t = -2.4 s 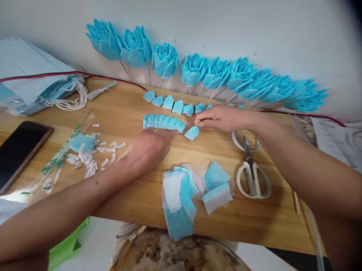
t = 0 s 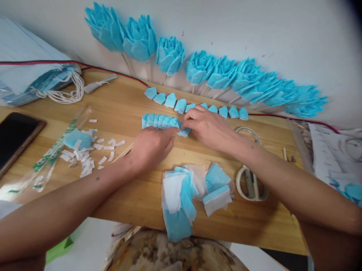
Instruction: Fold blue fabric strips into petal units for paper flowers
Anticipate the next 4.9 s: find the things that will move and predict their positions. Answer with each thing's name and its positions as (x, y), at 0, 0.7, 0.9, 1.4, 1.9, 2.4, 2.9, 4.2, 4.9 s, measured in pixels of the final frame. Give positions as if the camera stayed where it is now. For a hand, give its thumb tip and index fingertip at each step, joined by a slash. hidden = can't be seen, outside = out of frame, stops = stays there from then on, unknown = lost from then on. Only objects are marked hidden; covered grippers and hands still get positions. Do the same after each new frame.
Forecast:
wooden chopstick: (285, 154) (285, 154) (285, 154) (303, 191) (295, 179) (225, 164) (302, 149) (233, 110) (264, 105)
left hand: (170, 136)/(174, 131) (167, 134)/(170, 128) (168, 139)/(167, 138) (178, 152)/(171, 148) (173, 146)/(172, 144) (173, 144)/(175, 138) (170, 142)/(175, 133) (170, 138)/(174, 135) (173, 140)/(171, 140)
right hand: (193, 127)/(183, 132) (256, 115)/(236, 108) (282, 131)/(266, 123) (296, 158)/(294, 158) (284, 140)/(280, 145) (227, 140)/(229, 121) (266, 120)/(264, 118) (204, 116)/(193, 123) (224, 107)/(207, 112)

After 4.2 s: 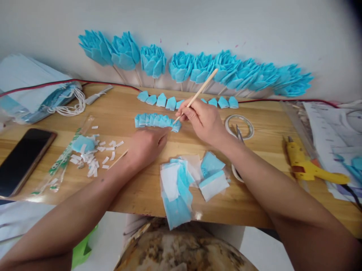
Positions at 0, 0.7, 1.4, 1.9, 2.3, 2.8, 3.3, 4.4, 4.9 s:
wooden chopstick: (196, 96) (213, 86) (215, 84) (203, 89) (212, 87) (215, 87) (201, 95) (218, 84) (207, 89)
right hand: (183, 107)/(178, 116) (198, 96)/(188, 104) (202, 93)/(192, 103) (197, 96)/(190, 106) (196, 98)/(187, 107) (200, 95)/(191, 104) (189, 105)/(181, 113) (205, 90)/(194, 99) (198, 94)/(185, 104)

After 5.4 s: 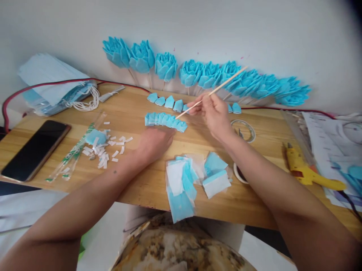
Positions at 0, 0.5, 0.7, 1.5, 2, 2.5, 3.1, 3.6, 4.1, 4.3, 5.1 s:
wooden chopstick: (212, 93) (188, 92) (188, 91) (196, 80) (190, 74) (173, 87) (170, 87) (170, 78) (168, 86) (167, 86) (162, 84)
left hand: (171, 134)/(170, 134) (170, 135)/(170, 136) (162, 133)/(164, 134) (160, 131)/(164, 131) (162, 131)/(164, 131) (151, 126)/(156, 129) (155, 129)/(155, 135) (157, 130)/(157, 134) (148, 127)/(154, 127) (149, 128)/(154, 130) (141, 124)/(148, 125)
right hand: (207, 93)/(195, 102) (178, 100)/(176, 110) (178, 99)/(176, 110) (187, 86)/(177, 95) (180, 82)/(172, 94) (165, 93)/(165, 105) (163, 93)/(164, 106) (160, 85)/(159, 98) (159, 92)/(160, 104) (159, 93)/(159, 105) (154, 92)/(155, 104)

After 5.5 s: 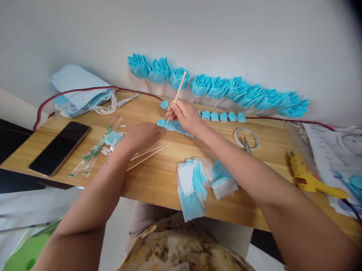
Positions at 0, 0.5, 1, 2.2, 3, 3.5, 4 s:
wooden chopstick: (177, 96) (176, 91) (170, 96) (184, 77) (321, 91) (273, 166) (273, 166)
left hand: (158, 132)/(161, 135) (158, 132)/(161, 135) (152, 128)/(157, 129) unknown
right hand: (170, 103)/(168, 113) (168, 97)/(166, 107) (163, 103)/(162, 113) (171, 84)/(167, 97) (309, 87)/(293, 96) (302, 161)/(304, 153) (327, 199)/(318, 177)

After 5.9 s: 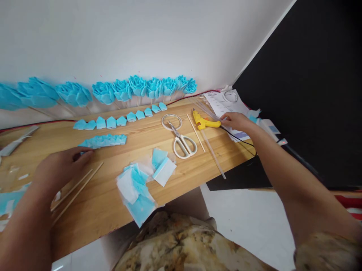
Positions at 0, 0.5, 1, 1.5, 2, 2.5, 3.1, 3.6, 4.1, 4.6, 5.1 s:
translucent glue stick: (210, 109) (210, 109) (212, 109) (219, 116) (218, 116) (220, 109) (211, 111) hidden hidden hidden hidden
blue and white fabric rectangle: (164, 172) (164, 172) (164, 172) (164, 172) (164, 172) (164, 172) (164, 172) (164, 172) (164, 172) (162, 176) (190, 160)
left hand: (90, 151)/(88, 152) (90, 152)/(88, 153) (88, 152)/(88, 152) (88, 153)/(88, 153) (88, 152)/(88, 152) (88, 152)/(86, 152) (85, 146)/(83, 146) (90, 147)/(91, 144) (119, 165)/(126, 161) (154, 166)/(154, 168) (151, 164)/(159, 162)
right hand: (221, 123)/(220, 122) (223, 120)/(220, 115) (221, 120)/(222, 121) (225, 129)/(228, 132) (221, 128)/(224, 134) (229, 118)/(231, 119) (184, 132)/(182, 129) (182, 153)/(175, 150) (174, 155)/(167, 151) (162, 166)/(160, 168) (191, 154)/(183, 150)

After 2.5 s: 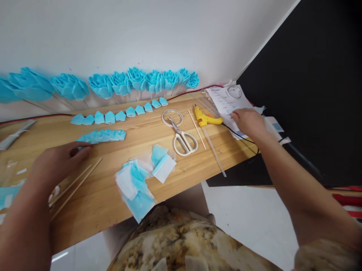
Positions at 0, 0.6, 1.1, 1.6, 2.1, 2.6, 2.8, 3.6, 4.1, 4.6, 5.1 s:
translucent glue stick: (222, 105) (214, 107) hidden hidden hidden hidden hidden hidden hidden hidden hidden
blue and white fabric rectangle: (164, 168) (164, 168) (164, 168) (164, 168) (162, 172) (191, 158) (161, 134) (131, 137) (130, 138) (129, 134) (126, 134)
left hand: (86, 148)/(85, 148) (82, 141)/(82, 141) (88, 142)/(90, 139) (118, 161)/(125, 157) (154, 162)/(153, 165) (150, 160)/(158, 158) (148, 160)/(157, 153) (129, 136)/(128, 140) (127, 138)/(122, 148) (121, 131)/(124, 140) (127, 136)/(127, 142)
right hand: (232, 115)/(234, 116) (185, 128)/(182, 125) (182, 150)/(175, 147) (174, 152)/(167, 147) (162, 163)/(159, 165) (192, 151)/(184, 147) (155, 131)/(159, 131) (133, 128)/(137, 130) (128, 139)/(124, 120) (135, 127)/(131, 119) (128, 147)/(121, 122)

